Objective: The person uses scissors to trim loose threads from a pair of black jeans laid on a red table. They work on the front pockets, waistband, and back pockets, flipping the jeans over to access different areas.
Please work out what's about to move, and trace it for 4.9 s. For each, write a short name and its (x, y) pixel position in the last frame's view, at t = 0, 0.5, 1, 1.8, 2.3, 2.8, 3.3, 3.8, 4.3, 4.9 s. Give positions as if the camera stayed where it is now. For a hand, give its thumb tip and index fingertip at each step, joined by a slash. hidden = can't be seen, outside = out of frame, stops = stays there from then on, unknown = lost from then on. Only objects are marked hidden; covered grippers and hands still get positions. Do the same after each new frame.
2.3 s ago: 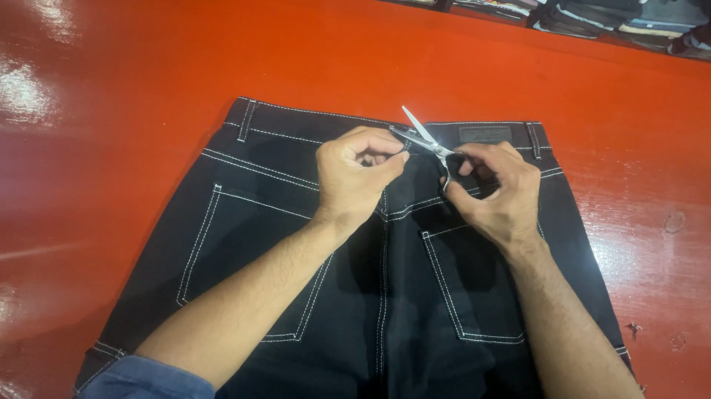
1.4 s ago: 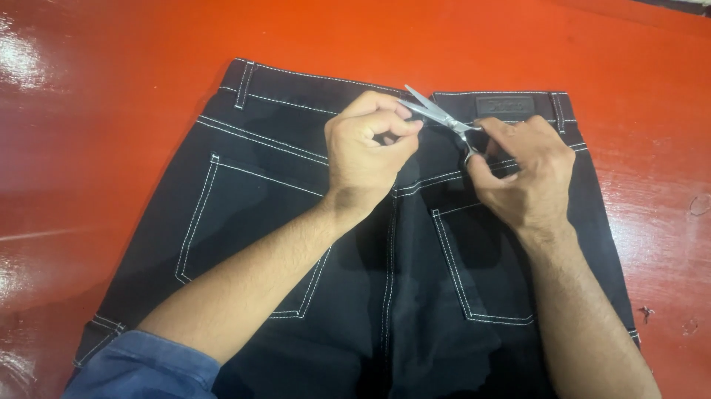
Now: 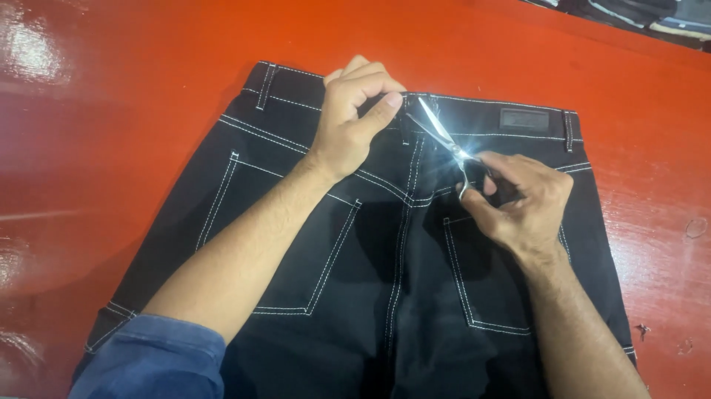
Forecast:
silver scissors: (459, 154) (454, 156) (452, 153) (447, 150) (448, 149) (450, 149) (445, 152) (442, 153) (484, 128) (497, 118)
left hand: (401, 94)/(404, 113) (402, 96)/(395, 126) (398, 92)/(388, 125) (411, 107)/(407, 132) (412, 107)/(396, 136) (415, 119)/(423, 124) (427, 146)/(432, 133) (433, 152)/(434, 141) (431, 143)/(423, 135) (425, 91)/(424, 99)
right hand: (474, 179)/(469, 155) (469, 180)/(462, 157) (467, 175)/(463, 157) (461, 174)/(464, 149) (462, 172)/(462, 163) (460, 169)/(467, 165) (450, 174)/(454, 160) (444, 179)/(451, 156) (472, 158)/(479, 139) (477, 150)/(489, 137)

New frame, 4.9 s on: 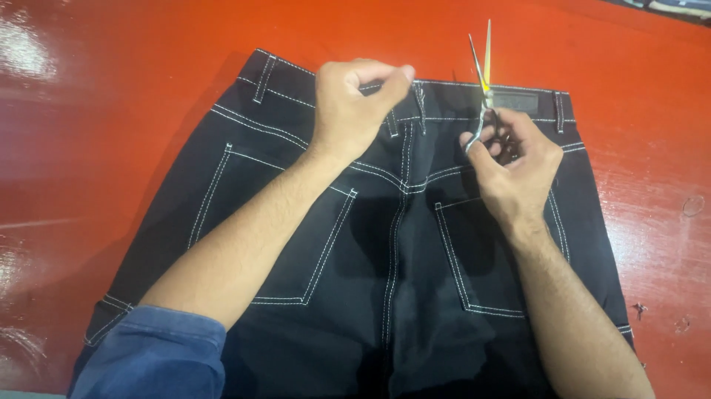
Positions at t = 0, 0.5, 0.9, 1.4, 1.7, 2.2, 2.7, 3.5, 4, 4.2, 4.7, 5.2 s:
silver scissors: (488, 98) (501, 99) (511, 93) (464, 114) (472, 110) (473, 112) (460, 131) (472, 119) (459, 127) (452, 130) (439, 140) (441, 139)
left hand: (412, 71)/(411, 80) (211, 7)/(210, 22) (247, 11)/(247, 8) (369, 103)/(376, 110) (418, 110)/(407, 95) (443, 123)/(441, 108) (430, 130)/(442, 117) (429, 130)/(435, 110) (394, 113)/(401, 103) (381, 126)/(400, 105) (393, 138)/(398, 124) (404, 144)/(414, 131)
right hand: (468, 131)/(480, 118) (492, 134)/(503, 113) (504, 134)/(513, 119) (470, 140)/(481, 117) (470, 138)/(481, 114) (464, 134)/(485, 108) (467, 148)/(471, 120) (476, 138)/(478, 119) (462, 146)/(473, 122) (461, 149)/(468, 124) (461, 151)/(458, 130) (462, 149)/(460, 128)

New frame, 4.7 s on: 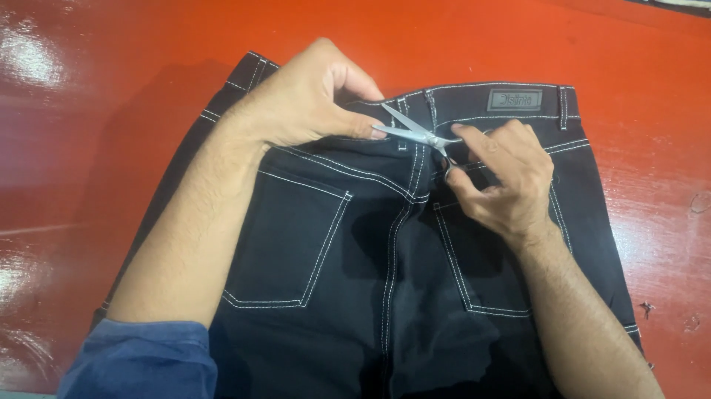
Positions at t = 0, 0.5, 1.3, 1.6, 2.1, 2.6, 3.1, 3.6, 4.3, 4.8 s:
silver scissors: (437, 142) (439, 140) (488, 99) (485, 100) (419, 157) (624, 74) (596, 75) (612, 82) (608, 91) (551, 171)
black jeans with white stitching: (394, 244) (395, 245) (394, 239) (394, 239) (391, 235) (388, 234) (388, 235) (388, 234) (377, 234) (385, 229)
left hand: (389, 141)/(394, 127) (400, 147)/(410, 133) (280, 19)/(296, 88) (263, 7)/(293, 69) (353, 89)/(336, 103) (349, 97)/(331, 105) (347, 101)/(329, 108) (348, 103)/(332, 104) (322, 95)/(296, 82) (319, 73)/(303, 82)
right hand: (459, 152)/(455, 131) (460, 151)/(458, 129) (480, 126)/(489, 104) (479, 128)/(486, 105) (436, 163)/(441, 149) (595, 105)/(605, 93) (575, 113)/(585, 97) (581, 114)/(600, 96) (590, 131)/(603, 115) (563, 187)/(568, 177)

